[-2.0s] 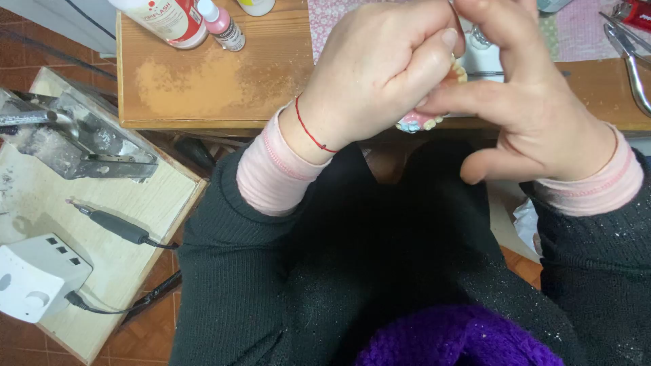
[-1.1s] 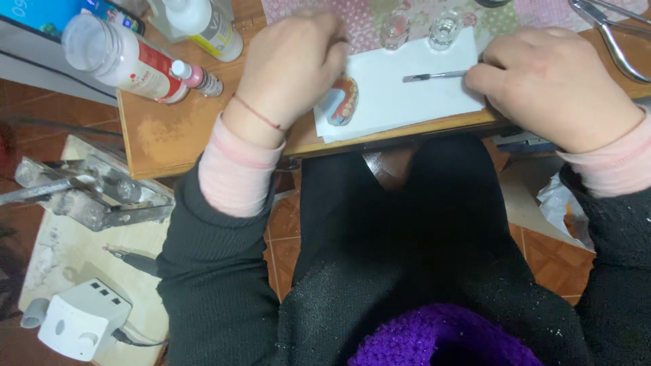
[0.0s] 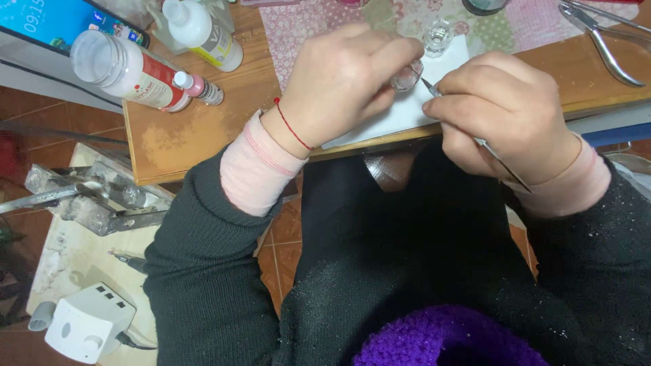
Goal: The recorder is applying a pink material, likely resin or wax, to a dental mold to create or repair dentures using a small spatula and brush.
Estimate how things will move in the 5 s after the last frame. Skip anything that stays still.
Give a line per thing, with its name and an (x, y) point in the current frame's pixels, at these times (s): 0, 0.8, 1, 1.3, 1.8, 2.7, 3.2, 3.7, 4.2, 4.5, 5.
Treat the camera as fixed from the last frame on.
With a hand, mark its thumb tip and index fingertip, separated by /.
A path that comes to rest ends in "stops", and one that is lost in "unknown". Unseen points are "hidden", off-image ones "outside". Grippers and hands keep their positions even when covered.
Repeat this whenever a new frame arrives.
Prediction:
dental cast with denture: (335, 109) (335, 109) (335, 109) (335, 109) (335, 109) (335, 109) (329, 106) (366, 116) (369, 109) (364, 102) (356, 96)
small glass dish of pink resin: (406, 75) (403, 69) (405, 70) (403, 70) (388, 48) (372, 65) stops
metal dental spatula: (476, 136) (488, 128) (492, 124) (498, 122) (556, 103) (535, 64) (525, 63) (445, 124) (439, 121) (432, 121) (455, 121)
left hand: (387, 81)/(414, 53) (386, 83)/(402, 49) (389, 83)/(404, 51) (397, 83)/(401, 48) (399, 60)/(374, 26) (325, 146)/(310, 48) (330, 133)/(326, 65) (364, 170)/(331, 75) (373, 161)/(338, 73) (370, 154)/(327, 72) (365, 145)/(323, 67)
right hand: (442, 115)/(431, 104) (448, 109)/(442, 96) (452, 104)/(445, 94) (462, 95)/(448, 95) (547, 88)/(506, 72) (515, 65)/(506, 68) (551, 74)/(535, 71) (487, 130)/(467, 131) (473, 133)/(453, 127) (462, 135)/(449, 127) (482, 138)/(465, 127)

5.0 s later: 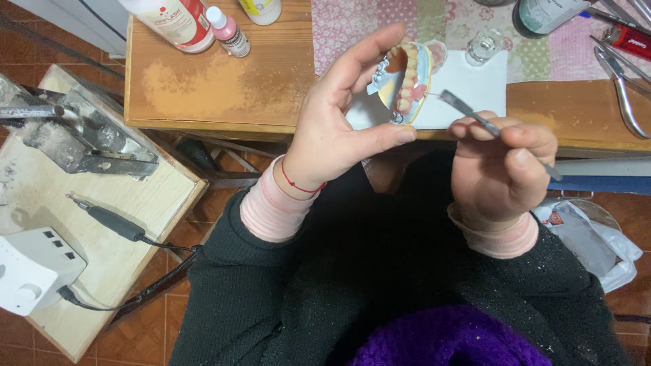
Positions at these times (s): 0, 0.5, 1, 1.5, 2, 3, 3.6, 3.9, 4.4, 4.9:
dental cast with denture: (403, 83) (415, 99) (422, 116) (417, 115) (369, 77) hidden hidden hidden (378, 75) (366, 76)
small glass dish of pink resin: (434, 54) (434, 54) (434, 54) (434, 54) (434, 54) (479, 72) (485, 67) (471, 59) (439, 68) (439, 68)
metal dental spatula: (498, 133) (493, 149) (510, 144) (513, 141) (578, 86) (554, 124) (575, 121) (597, 106) (578, 89) (577, 81)
left hand: (408, 136)/(387, 42) (411, 153)/(399, 53) (412, 170)/(414, 71) (408, 168)/(412, 70) (366, 111)/(375, 26) (460, 65)/(481, 51) (463, 64)/(491, 41) (465, 62)/(478, 34) (376, 124)/(394, 17) (363, 115)/(374, 38)
right hand: (517, 157)/(507, 141) (516, 167)/(504, 152) (532, 161)/(517, 147) (533, 158)/(520, 144) (588, 82)/(571, 77) (523, 94)/(524, 99) (557, 100)/(539, 103) (650, 107)/(606, 99) (568, 86)/(554, 81) (556, 72)/(549, 73)

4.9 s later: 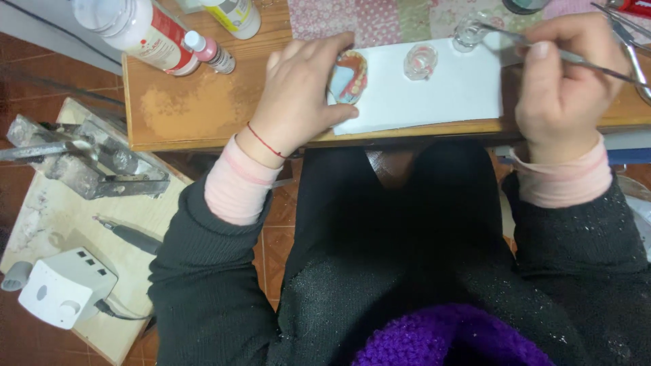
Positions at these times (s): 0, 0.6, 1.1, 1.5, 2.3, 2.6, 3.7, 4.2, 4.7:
dental cast with denture: (348, 77) (369, 82) (386, 93) (383, 87) (392, 90) (389, 87) (373, 81) (376, 85) (389, 105)
metal dental spatula: (566, 55) (525, 104) (471, 110) (484, 110) (485, 103) (504, 102) (499, 103) (495, 109) (505, 114)
left hand: (352, 115)/(350, 39) (386, 138)/(346, 18) (403, 152)/(353, 37) (398, 141)/(342, 37) (405, 149)/(358, 40) (401, 144)/(356, 43) (401, 130)/(332, 34) (400, 135)/(338, 35) (400, 165)/(357, 47)
right hand: (542, 48)/(536, 49) (558, 117)/(536, 117) (498, 122)/(482, 122) (511, 119)/(493, 113) (508, 110)/(490, 105) (529, 107)/(509, 111) (524, 109)/(510, 103) (516, 119)/(505, 106) (531, 124)/(519, 115)

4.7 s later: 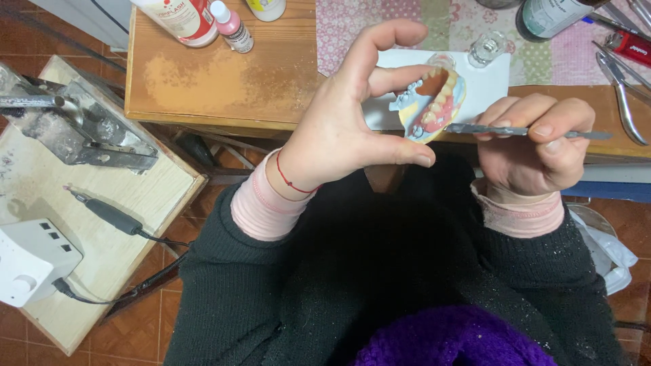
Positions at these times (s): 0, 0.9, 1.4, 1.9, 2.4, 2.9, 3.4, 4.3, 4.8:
dental cast with denture: (430, 104) (415, 94) (416, 95) (419, 96) (427, 116) (425, 123) (403, 104) (423, 111) (427, 116)
metal dental spatula: (527, 131) (535, 148) (532, 148) (532, 150) (535, 152) (533, 144) (631, 68) (539, 163) (524, 176)
left hand: (429, 165)/(408, 40) (426, 149)/(395, 36) (428, 150)/(398, 40) (430, 152)/(402, 40) (426, 178)/(413, 49) (422, 182)/(412, 60) (408, 154)/(384, 54) (428, 162)/(404, 55) (430, 170)/(408, 57)
right hand: (550, 143)/(541, 133) (554, 156)/(542, 146) (544, 157)/(533, 148) (544, 160)/(537, 153) (558, 164)/(551, 151) (563, 160)/(546, 147) (635, 65)/(605, 69) (565, 169)/(540, 164) (534, 185)/(519, 180)

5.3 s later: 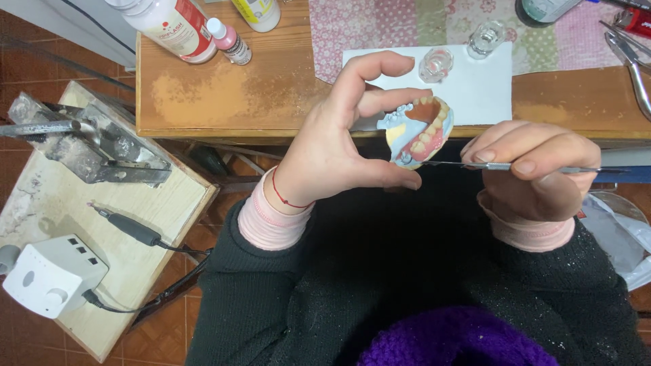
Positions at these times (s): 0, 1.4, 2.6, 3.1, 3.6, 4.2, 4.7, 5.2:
dental cast with denture: (417, 130) (418, 143) (418, 147) (419, 151) (418, 151) (418, 153) (417, 164) (416, 173)
metal dental spatula: (523, 168) (521, 150) (524, 154) (526, 151) (529, 149) (551, 138) (537, 174) (534, 170)
left hand: (414, 185)/(395, 73) (408, 197)/(401, 82) (406, 201)/(403, 84) (404, 204)/(407, 87) (403, 203)/(407, 92) (397, 204)/(430, 122) (395, 207)/(431, 136) (397, 215)/(434, 146)
right hand: (542, 172)/(522, 168) (558, 151)/(532, 143) (556, 159)/(535, 156) (561, 156)/(540, 151) (560, 155)/(537, 148) (590, 149)/(567, 137) (560, 182)/(547, 176) (553, 172)/(545, 172)

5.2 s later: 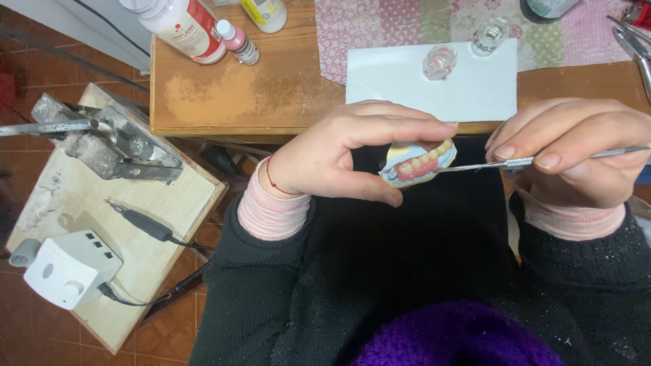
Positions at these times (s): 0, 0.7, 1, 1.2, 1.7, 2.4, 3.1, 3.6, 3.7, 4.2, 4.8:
dental cast with denture: (418, 163) (421, 166) (420, 168) (421, 170) (421, 170) (420, 163) (419, 164) (386, 122) (384, 114) (393, 117) (410, 139)
metal dental spatula: (539, 160) (557, 140) (544, 151) (546, 151) (550, 147) (548, 154) (547, 156) (621, 68) (603, 64) (607, 69) (524, 151)
left hand: (399, 205)/(435, 134) (398, 208)/(437, 139) (396, 209)/(436, 143) (396, 210)/(439, 143) (397, 210)/(440, 144) (399, 204)/(436, 137) (398, 205)/(434, 137) (391, 169)/(399, 83) (392, 158)/(392, 77) (403, 159)/(402, 79) (420, 181)/(417, 98)
right hand: (558, 161)/(549, 161) (588, 140)/(564, 139) (585, 154)/(560, 154) (587, 157)/(559, 158) (586, 146)/(559, 145) (579, 156)/(556, 151) (574, 162)/(555, 156) (616, 50)/(598, 47) (589, 44)/(570, 48) (576, 62)/(557, 67) (556, 153)/(531, 152)

